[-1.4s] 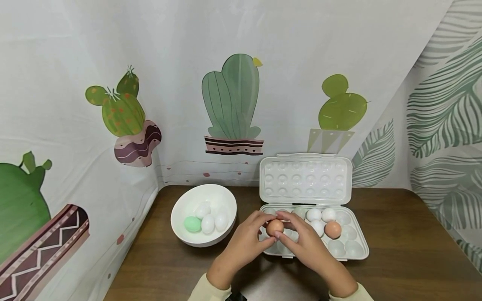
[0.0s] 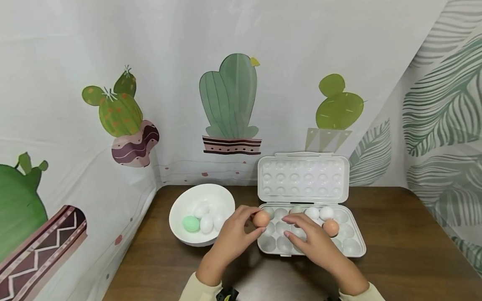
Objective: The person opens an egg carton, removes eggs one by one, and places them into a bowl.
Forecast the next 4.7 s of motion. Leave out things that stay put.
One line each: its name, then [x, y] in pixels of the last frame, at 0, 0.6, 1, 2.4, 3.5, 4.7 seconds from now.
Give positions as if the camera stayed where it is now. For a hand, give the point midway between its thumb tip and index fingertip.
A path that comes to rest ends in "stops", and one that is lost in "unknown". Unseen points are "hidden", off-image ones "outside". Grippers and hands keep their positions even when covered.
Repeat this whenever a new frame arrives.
brown egg: [261, 219] [240, 216] [229, 218] [211, 225] [212, 229] [213, 229]
left hand: [258, 219] [237, 216] [225, 217] [206, 224] [206, 233] [208, 228]
right hand: [277, 226] [294, 230] [303, 235] [307, 243] stops

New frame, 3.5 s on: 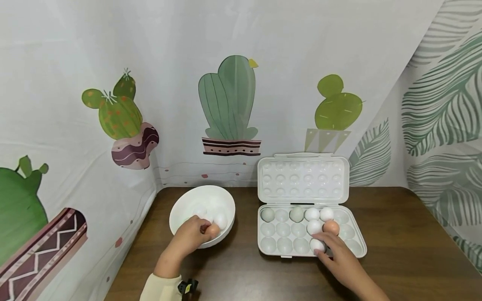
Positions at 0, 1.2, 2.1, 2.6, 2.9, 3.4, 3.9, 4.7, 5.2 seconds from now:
white egg: [317, 245] [317, 245] [317, 244] [316, 239] [312, 236] [304, 229] [294, 222] [278, 223] [273, 228]
left hand: [206, 234] [208, 230] [203, 218] [208, 213] [213, 212] [224, 210] [237, 211] [258, 220] [267, 227]
right hand: [307, 243] [308, 243] [309, 239] [307, 234] [304, 232] [297, 226] [286, 219] [271, 221] [267, 224]

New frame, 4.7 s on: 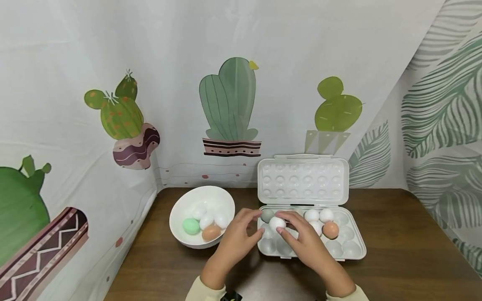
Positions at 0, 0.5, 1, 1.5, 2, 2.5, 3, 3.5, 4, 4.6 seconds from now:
white egg: [277, 224] [273, 229] [272, 231] [271, 231] [262, 223] [245, 215] [230, 210] [223, 213] [223, 217] [223, 219]
left hand: [258, 220] [267, 228] [269, 230] [268, 230] [259, 223] [243, 214] [228, 209] [220, 210] [220, 216] [220, 219]
right hand: [270, 222] [266, 224] [266, 225] [266, 225] [275, 219] [287, 215] [292, 215] [295, 215] [297, 216] [301, 219]

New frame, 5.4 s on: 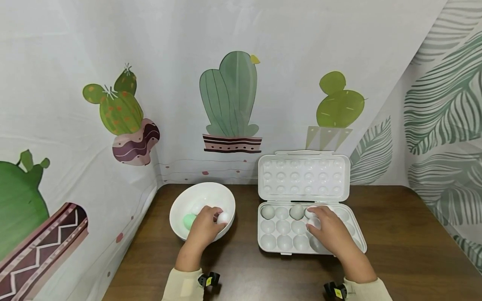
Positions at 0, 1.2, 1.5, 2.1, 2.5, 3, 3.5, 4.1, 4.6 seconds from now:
white egg: [313, 222] [312, 224] [313, 224] [312, 225] [312, 225] [312, 223] [310, 217] [303, 214] [298, 215]
left hand: [220, 218] [219, 217] [218, 217] [218, 216] [218, 215] [219, 210] [222, 203] [232, 205] [242, 209]
right hand: [303, 217] [306, 221] [306, 221] [306, 225] [306, 225] [305, 221] [303, 215] [295, 214] [288, 214]

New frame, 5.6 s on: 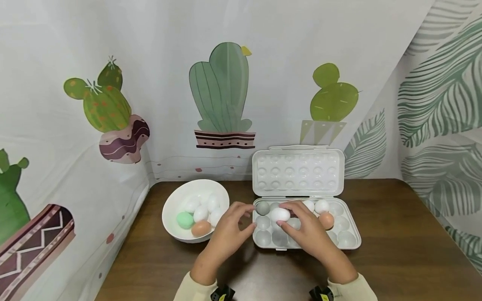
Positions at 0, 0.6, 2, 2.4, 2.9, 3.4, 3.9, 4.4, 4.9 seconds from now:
white egg: [280, 216] [273, 220] [268, 224] [267, 225] [265, 223] [255, 216] [244, 211] [230, 205] [220, 205]
left hand: [251, 216] [259, 220] [265, 224] [265, 224] [261, 223] [251, 216] [240, 210] [227, 204] [215, 203]
right hand: [273, 214] [266, 219] [262, 219] [262, 220] [263, 218] [271, 214] [281, 209] [291, 207] [300, 204]

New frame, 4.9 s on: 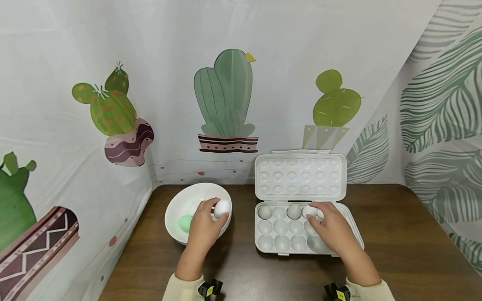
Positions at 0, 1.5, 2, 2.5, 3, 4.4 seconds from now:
white egg: [222, 208] [218, 218] stops
left hand: [218, 207] [214, 217] [215, 218] stops
right hand: [303, 208] [319, 218] [318, 220] stops

